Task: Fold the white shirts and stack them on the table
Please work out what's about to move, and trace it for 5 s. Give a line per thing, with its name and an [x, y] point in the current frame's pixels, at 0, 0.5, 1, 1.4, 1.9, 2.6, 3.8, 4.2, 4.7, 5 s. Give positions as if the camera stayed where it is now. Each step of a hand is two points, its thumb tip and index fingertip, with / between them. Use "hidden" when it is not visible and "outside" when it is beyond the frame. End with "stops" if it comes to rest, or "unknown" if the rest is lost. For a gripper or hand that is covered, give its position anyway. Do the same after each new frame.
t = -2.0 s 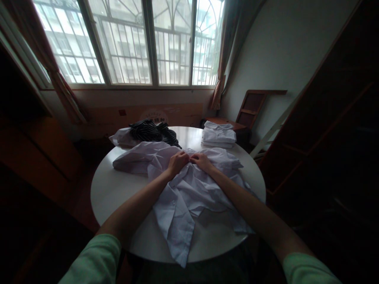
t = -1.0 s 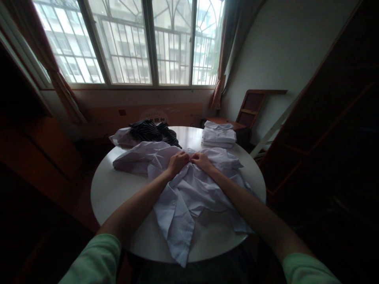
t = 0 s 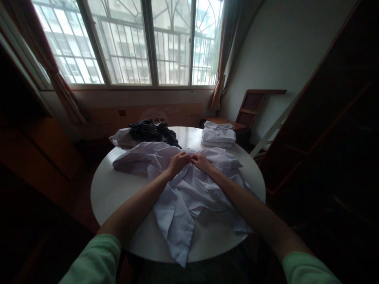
white button-up shirt: [188, 181] [188, 181] [188, 181] [188, 181] [188, 181] [188, 180] [187, 176] [188, 173] stops
left hand: [189, 161]/[190, 160] [189, 161]/[188, 161] [190, 160]/[189, 160] [190, 160]/[189, 162] [188, 159]/[188, 160] [188, 164]/[189, 156] [187, 166]/[182, 159] [188, 162]/[190, 162] [189, 163]/[189, 165] [187, 159]/[188, 160]
right hand: [191, 160]/[189, 161] [191, 160]/[189, 161] [191, 159]/[191, 160] [191, 159]/[192, 161] [191, 159]/[192, 160] [191, 157]/[191, 159] [189, 165]/[192, 163] [193, 157]/[193, 159] [195, 162]/[197, 163] [196, 154]/[199, 159]

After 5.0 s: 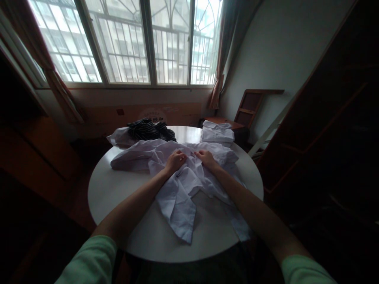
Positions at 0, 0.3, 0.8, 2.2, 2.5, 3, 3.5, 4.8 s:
right hand: [194, 153]/[197, 158] [194, 152]/[197, 155] [190, 157]/[194, 158] [189, 157]/[192, 158] [190, 157]/[190, 157] [190, 157]/[194, 159] [189, 159]/[191, 159] [188, 162]/[190, 164]

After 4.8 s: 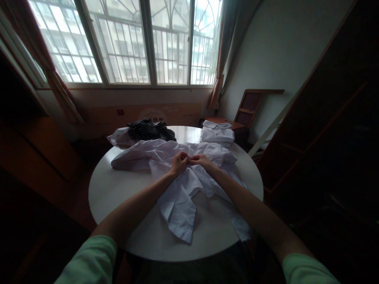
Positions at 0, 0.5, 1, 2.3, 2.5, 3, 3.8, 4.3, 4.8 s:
right hand: [188, 162]/[190, 163] [191, 157]/[191, 158] [191, 158]/[191, 157] [192, 156]/[193, 159] [192, 157]/[190, 158] [192, 159]/[190, 157] stops

